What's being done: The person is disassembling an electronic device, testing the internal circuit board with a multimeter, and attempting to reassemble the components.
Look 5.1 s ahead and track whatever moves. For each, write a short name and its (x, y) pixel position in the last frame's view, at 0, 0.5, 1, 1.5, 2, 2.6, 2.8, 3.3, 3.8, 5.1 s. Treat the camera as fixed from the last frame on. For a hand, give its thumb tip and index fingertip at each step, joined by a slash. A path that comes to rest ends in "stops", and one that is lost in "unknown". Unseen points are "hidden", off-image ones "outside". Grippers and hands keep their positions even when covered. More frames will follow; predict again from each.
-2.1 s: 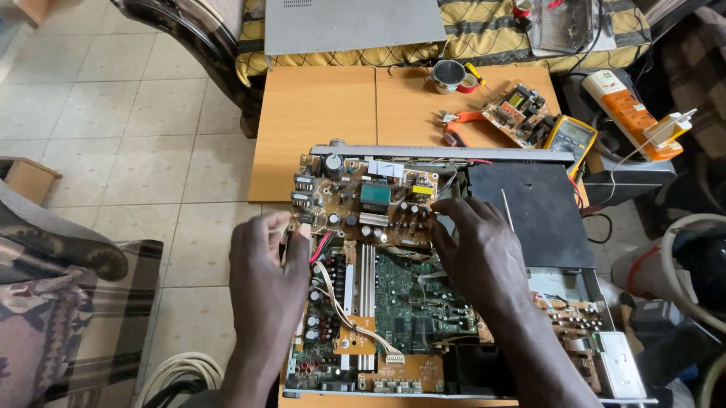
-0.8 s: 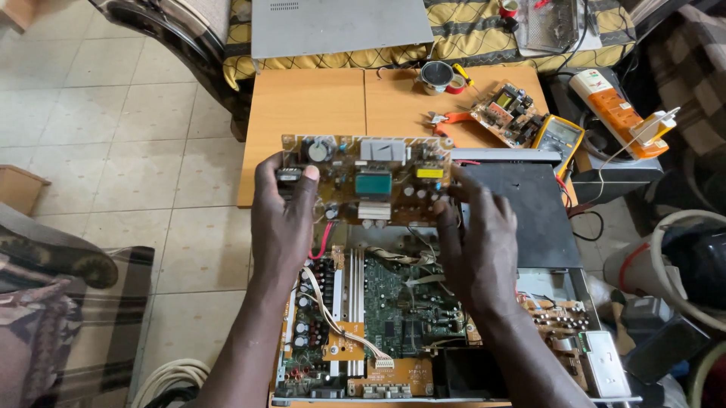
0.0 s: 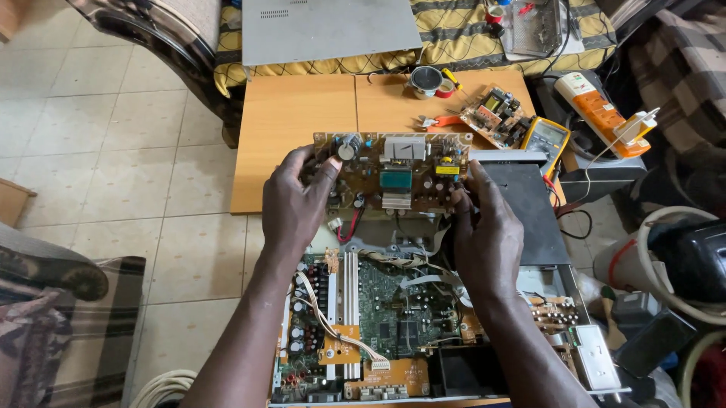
brown power supply board with teal transformer: (390, 173) (380, 178) (377, 183) (376, 188) stops
red-handled screwdriver: (508, 294) (508, 294) (508, 294) (508, 294) (508, 294) (508, 294) (508, 294) (512, 292) (551, 261) (507, 280)
left hand: (342, 158)/(318, 148) (324, 166)/(305, 155) (324, 166)/(306, 155) (327, 173)/(307, 153) (328, 174)/(310, 154) (329, 175)/(309, 153) (328, 174)/(310, 154) (327, 175)/(309, 155) (327, 176)/(309, 156) (335, 184)/(307, 155)
right hand: (455, 193)/(473, 162) (441, 197)/(453, 168) (438, 200)/(439, 187) (515, 180)/(514, 174) (581, 247)/(578, 246) (587, 303)/(587, 303) (559, 314)/(561, 307) (507, 306)/(512, 298) (548, 275)/(548, 263) (558, 280)/(572, 267)

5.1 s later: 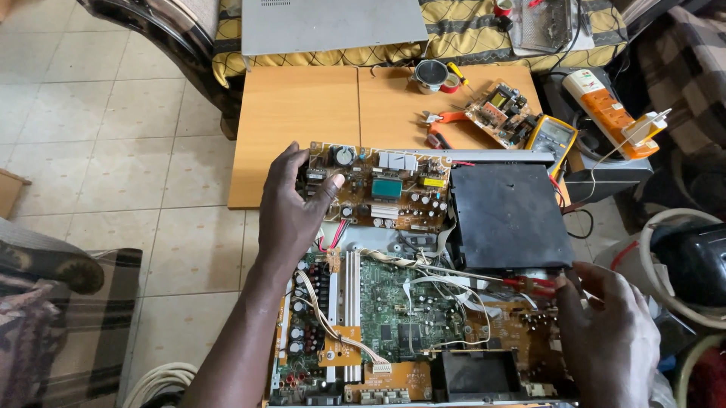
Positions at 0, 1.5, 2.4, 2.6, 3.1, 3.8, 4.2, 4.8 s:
left hand: (336, 180)/(307, 150) (331, 176)/(305, 140) (315, 171)/(318, 145) (317, 171)/(318, 146) (322, 170)/(318, 145) (285, 191)/(292, 191) (316, 249)/(311, 244) (306, 233)/(308, 237)
right hand: (562, 283)/(577, 269) (545, 286)/(578, 259) stops

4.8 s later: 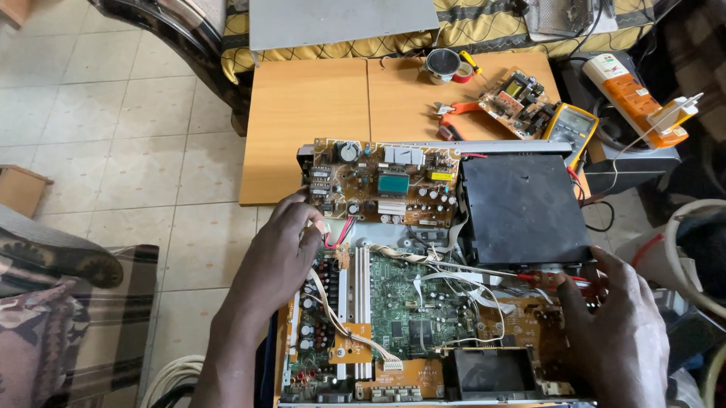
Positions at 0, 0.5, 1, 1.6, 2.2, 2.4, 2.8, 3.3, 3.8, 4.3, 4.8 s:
left hand: (315, 229)/(316, 233) (299, 225)/(319, 237) (323, 240)/(318, 240) (308, 226)/(312, 219) (317, 311)/(318, 306) (314, 310)/(314, 307) (312, 312)/(313, 307) (311, 308)/(313, 300) (345, 351)/(343, 321) (347, 331)/(342, 314) (349, 328)/(347, 320)
right hand: (561, 281)/(596, 253) (562, 279)/(598, 251) (561, 279)/(597, 253) (562, 281)/(597, 252) (564, 283)/(596, 251) (564, 281)/(598, 251) (569, 273)/(580, 250) (405, 352)/(408, 334) (383, 359)/(388, 349) (447, 301)/(434, 301) (623, 277)/(586, 281)

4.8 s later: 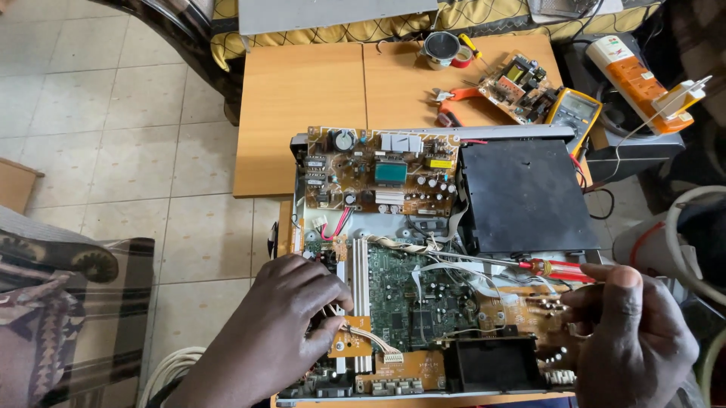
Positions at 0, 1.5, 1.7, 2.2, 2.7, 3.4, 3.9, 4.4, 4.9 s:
red-handled screwdriver: (525, 265) (525, 265) (525, 265) (525, 265) (525, 265) (525, 266) (520, 268) (536, 266) (600, 269)
left hand: (346, 322)/(343, 314) (430, 348)/(435, 322) (427, 352)/(447, 330) (468, 343)/(466, 337) (466, 342)/(461, 341) (464, 344)/(458, 341) (464, 345)/(457, 345) (468, 342)/(460, 343) (387, 230)/(410, 138)
right hand: (628, 267)/(588, 271) (583, 287)/(587, 268) (582, 286)/(584, 268) (584, 285)/(586, 266) (594, 291)/(585, 275) (583, 282)/(584, 273) (564, 288)/(567, 269) (599, 281)/(595, 256) (679, 262)/(656, 272)

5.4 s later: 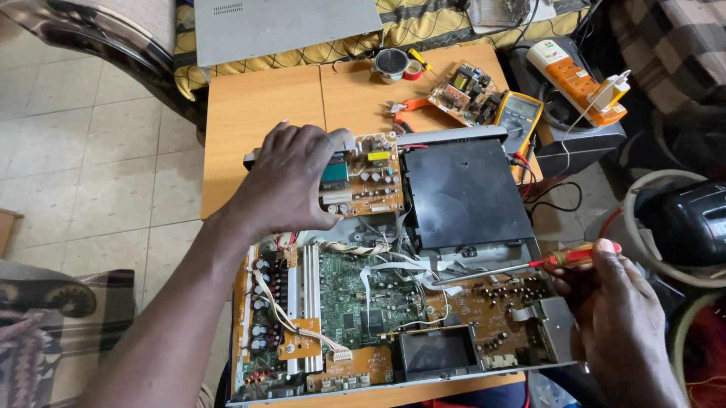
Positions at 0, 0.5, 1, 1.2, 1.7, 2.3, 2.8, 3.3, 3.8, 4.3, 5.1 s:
brown power supply board with teal transformer: (329, 178) (436, 142) (463, 180) stops
red-handled screwdriver: (539, 264) (569, 291) (588, 316) (574, 323) (557, 319) stops
left hand: (336, 226)/(344, 134) (441, 202)/(457, 93) (469, 228)/(494, 130) (474, 205)/(480, 124) (362, 231)/(371, 223) (383, 258)/(389, 243) (409, 255)/(412, 248) (425, 307)/(436, 294) (397, 278)/(398, 258) (445, 326)/(431, 325) (438, 335)/(437, 317)
right hand: (603, 245)/(582, 256) (618, 248)/(589, 248) (618, 240)/(574, 253) (594, 245)/(555, 257) (579, 244)/(546, 255) stops

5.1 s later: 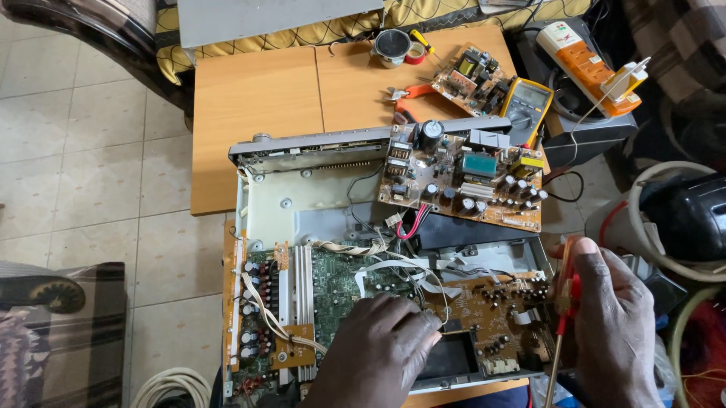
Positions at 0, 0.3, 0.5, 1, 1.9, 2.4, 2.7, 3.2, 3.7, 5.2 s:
red-handled screwdriver: (563, 323) (592, 302) (611, 287) (605, 302) (536, 282) (539, 246) (536, 242) (527, 234) (454, 275) (399, 225)
left hand: (436, 339)/(434, 320) (437, 338)/(429, 325) (434, 335)/(426, 322) (314, 323)/(332, 313) (247, 295)/(207, 274) (248, 301)/(233, 278) (232, 311)/(228, 289) (231, 306)/(228, 286) (249, 281)/(232, 249) (321, 268)/(337, 242)
right hand: (585, 241)/(548, 257) (654, 236)/(606, 237) (673, 243)/(645, 251) (650, 238)/(627, 232) (541, 242)/(540, 240) (537, 245)/(533, 245) (542, 234)/(547, 232) (521, 237)/(541, 225) (459, 292)/(477, 275) (389, 233)/(398, 217)

